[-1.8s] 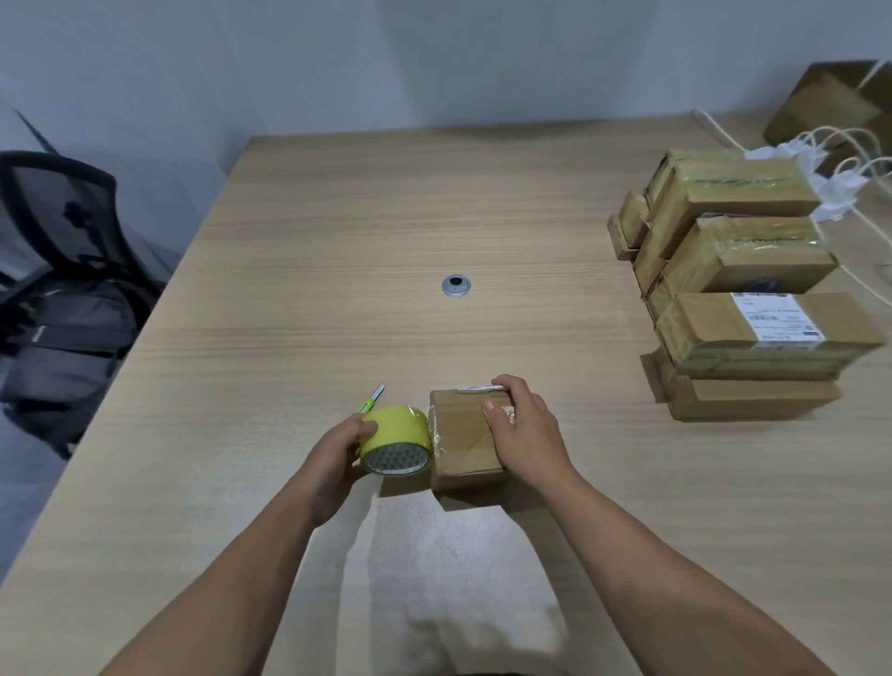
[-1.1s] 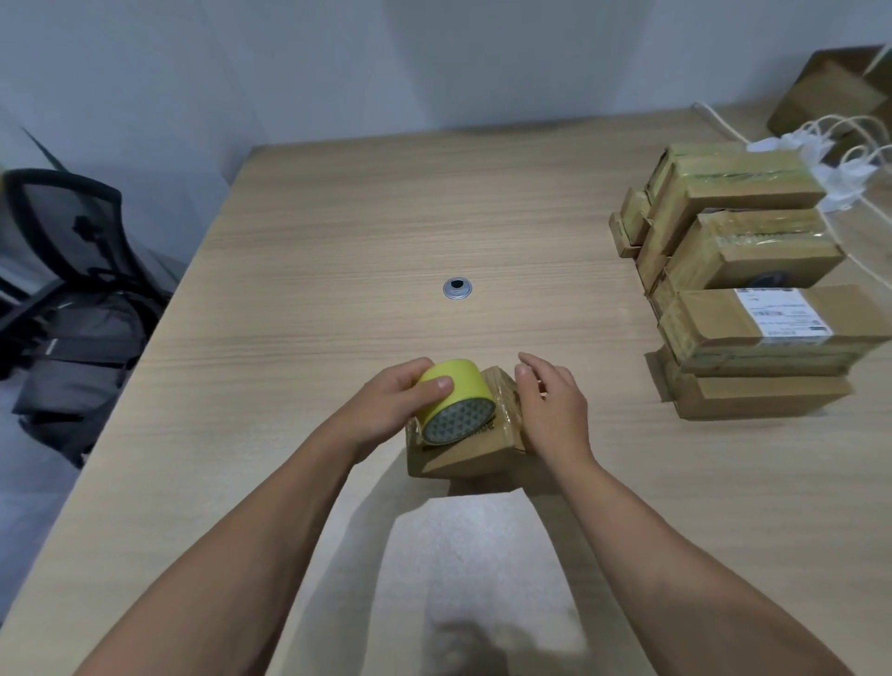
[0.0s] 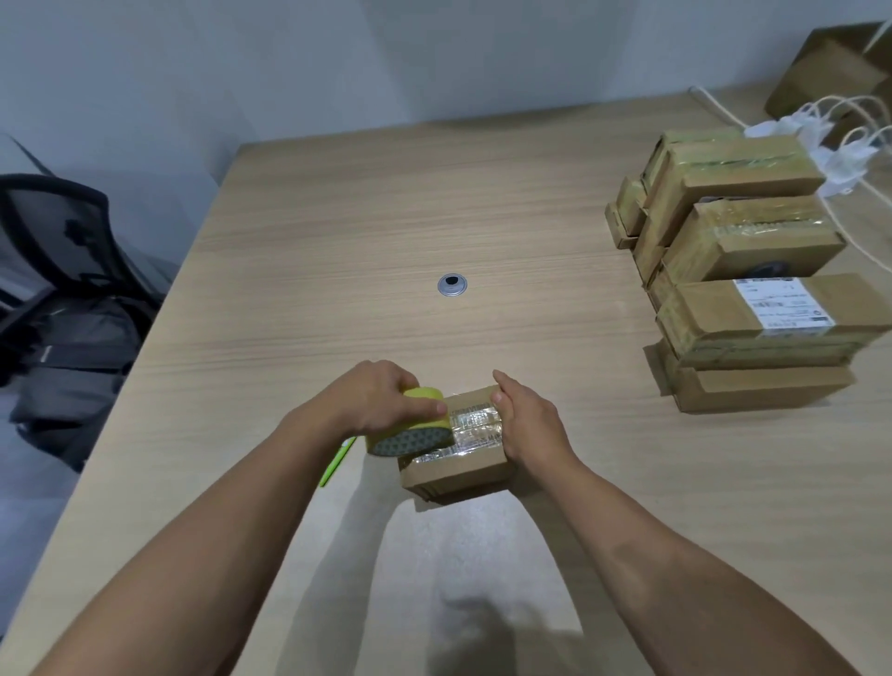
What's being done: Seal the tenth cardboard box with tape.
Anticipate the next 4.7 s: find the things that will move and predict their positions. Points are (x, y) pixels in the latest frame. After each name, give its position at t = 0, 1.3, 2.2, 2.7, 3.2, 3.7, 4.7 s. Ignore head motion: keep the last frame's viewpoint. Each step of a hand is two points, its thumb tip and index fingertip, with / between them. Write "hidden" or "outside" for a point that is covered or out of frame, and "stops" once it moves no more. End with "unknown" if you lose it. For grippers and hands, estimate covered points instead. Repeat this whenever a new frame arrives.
small cardboard box: (457, 445) (436, 450) (441, 447) stops
yellow tape roll: (410, 425) (354, 470) (378, 455) stops
green utility knife: (343, 452) (343, 452) (343, 452) (343, 452) (341, 421) (325, 416) (333, 427)
left hand: (445, 401)/(412, 416) (384, 438)/(357, 462) (384, 435)/(378, 439) (354, 408)/(367, 418) (335, 444)/(342, 423) (335, 418)/(329, 413) (325, 431)/(326, 430)
right hand: (501, 391)/(495, 369) (464, 388)/(459, 396) (468, 388)/(472, 401) stops

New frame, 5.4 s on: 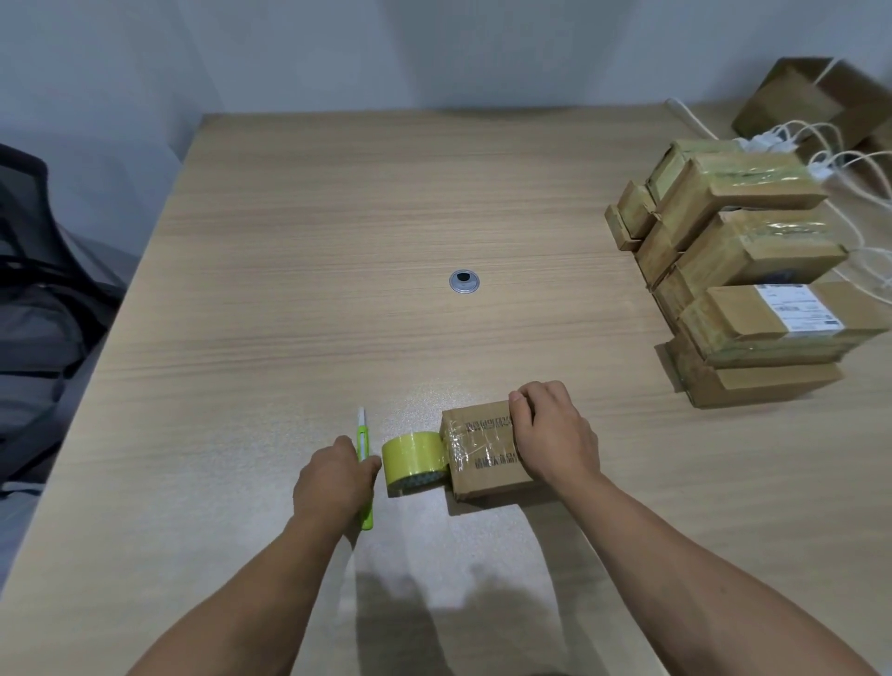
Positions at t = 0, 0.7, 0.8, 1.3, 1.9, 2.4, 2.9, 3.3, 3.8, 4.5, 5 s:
small cardboard box: (485, 450) (486, 447) (484, 448) (519, 437) (519, 437) (519, 437) (519, 437) (519, 437) (519, 437) (494, 450) (501, 447)
yellow tape roll: (414, 461) (412, 478) (410, 480) (369, 447) (311, 452) (310, 480) (299, 496) (300, 493) stops
left hand: (369, 448)/(351, 461) (419, 439)/(420, 446) (413, 433)/(413, 442) (372, 393)/(373, 405) (300, 434)/(314, 415) (294, 501)/(315, 492) (263, 523)/(283, 533) (281, 507)/(283, 517) (289, 389)/(295, 400) (463, 416)/(480, 447) (505, 420)/(480, 413)
right hand: (522, 391)/(519, 403) (525, 389)/(521, 399) (521, 387)/(517, 397) (384, 398)/(385, 386) (333, 401)/(330, 413) (332, 418)/(321, 432) (299, 447)/(321, 445) (310, 448)/(330, 437) (359, 376)/(358, 392) (523, 416)/(530, 387) (526, 421)/(550, 384)

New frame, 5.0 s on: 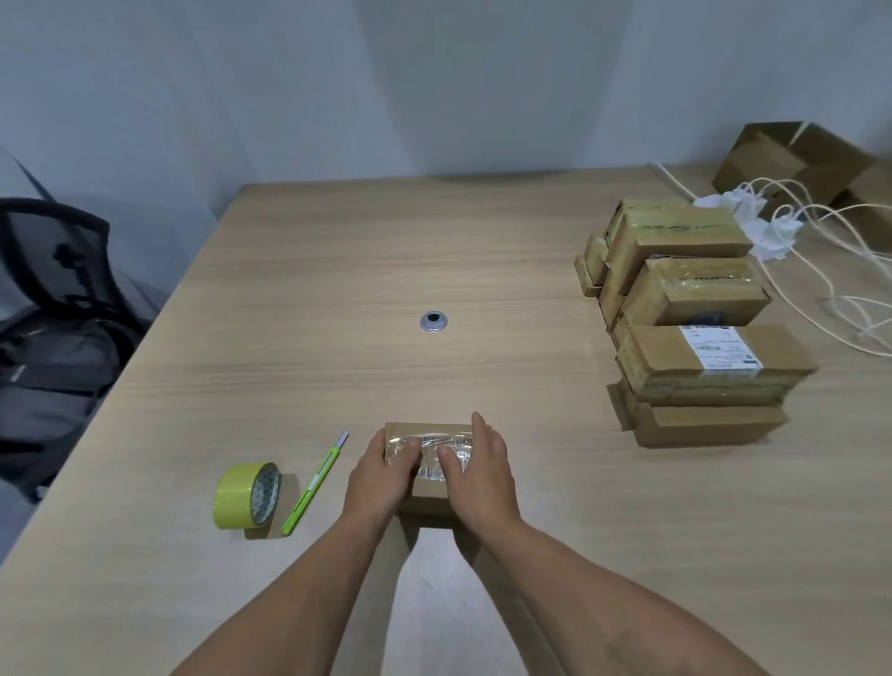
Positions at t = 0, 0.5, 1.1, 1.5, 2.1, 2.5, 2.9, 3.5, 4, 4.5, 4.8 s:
small cardboard box: (431, 468) (431, 467) (430, 468) (433, 468) (431, 457) (434, 443) (431, 454) (428, 457) (433, 458) (436, 441) (439, 449)
left hand: (419, 437)/(411, 434) (407, 438)/(407, 430) (416, 433)/(415, 438) (392, 435)/(393, 431) (369, 435)/(393, 440) (367, 430)/(375, 427) (405, 419)/(418, 420) (391, 431)/(409, 418) (390, 428)/(413, 414) (381, 430)/(402, 423) (374, 428)/(397, 427)
right hand: (445, 442)/(479, 411) (465, 435)/(476, 412) (436, 427)/(470, 420) (475, 426)/(469, 428) (504, 415)/(512, 401) (481, 401)/(454, 411) (441, 422)/(467, 401) (456, 421)/(472, 395) (462, 420)/(467, 399) (491, 418)/(472, 426) (475, 407)/(474, 412)

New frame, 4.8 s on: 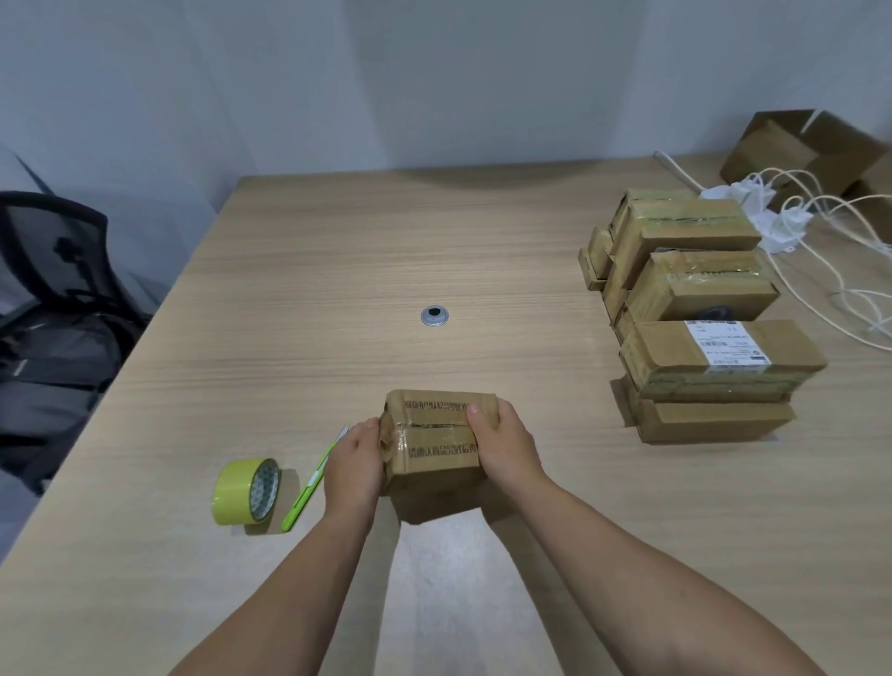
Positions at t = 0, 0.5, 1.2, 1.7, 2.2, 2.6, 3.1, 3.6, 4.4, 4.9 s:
small cardboard box: (439, 446) (429, 464) (431, 465) (435, 453) (434, 453) (429, 453) (429, 453) (431, 442) (439, 462) (438, 461)
left hand: (373, 425)/(396, 424) (409, 441)/(412, 449) (386, 449)/(409, 453) (367, 444)/(396, 444) (406, 417)/(416, 423) (401, 427)/(402, 415) (396, 427)/(394, 415) (373, 431)/(390, 423) (420, 441)/(415, 436) (397, 438)/(413, 434)
right hand: (475, 404)/(474, 409) (447, 433)/(466, 427) (481, 429)/(466, 439) (485, 418)/(474, 430) (447, 415)/(462, 403) (450, 416)/(459, 402) (469, 412)/(467, 396) (495, 410)/(504, 415) (455, 432)/(476, 431) (477, 425)/(474, 433)

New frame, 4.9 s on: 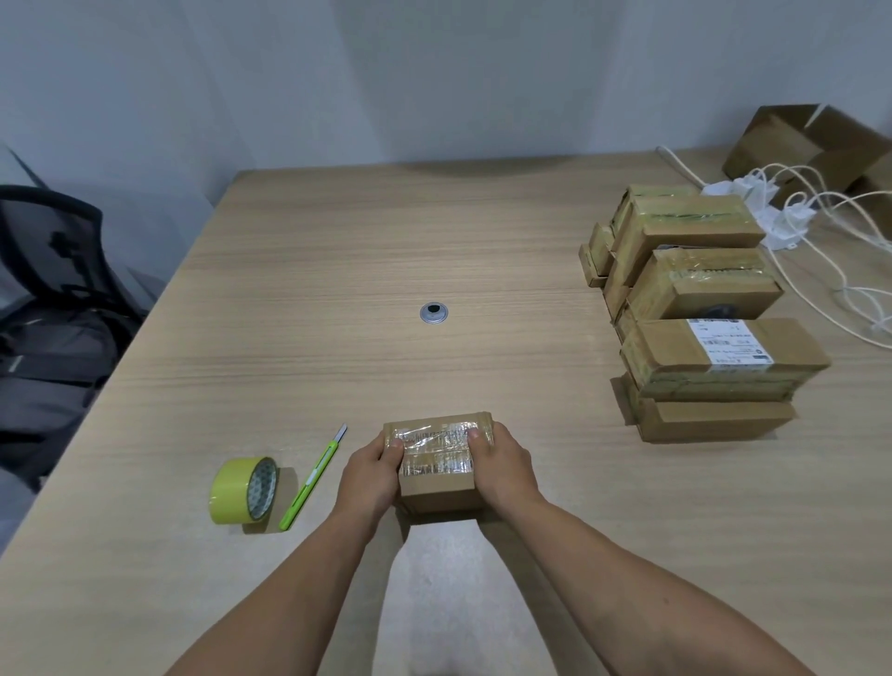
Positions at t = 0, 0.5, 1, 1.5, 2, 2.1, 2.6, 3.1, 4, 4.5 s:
small cardboard box: (438, 460) (436, 454) (444, 445) (441, 445) (429, 439) (434, 441) (447, 452) (445, 472) (467, 585) (546, 611)
left hand: (396, 437)/(412, 433) (373, 443)/(395, 439) (401, 413)/(421, 424) (427, 430)/(430, 431) (390, 431)/(408, 435) (386, 433)/(410, 439) (393, 439)/(399, 428) (394, 451)/(425, 452) (413, 566)/(441, 559) (492, 590)/(515, 580)
right hand: (477, 424)/(473, 432) (495, 408)/(496, 414) (459, 413)/(469, 405) (467, 416)/(472, 406) (502, 403)/(484, 412) (500, 409)/(482, 422) (484, 408)/(482, 417) (497, 430)/(475, 432) (524, 539)/(498, 534) (614, 572)/(576, 550)

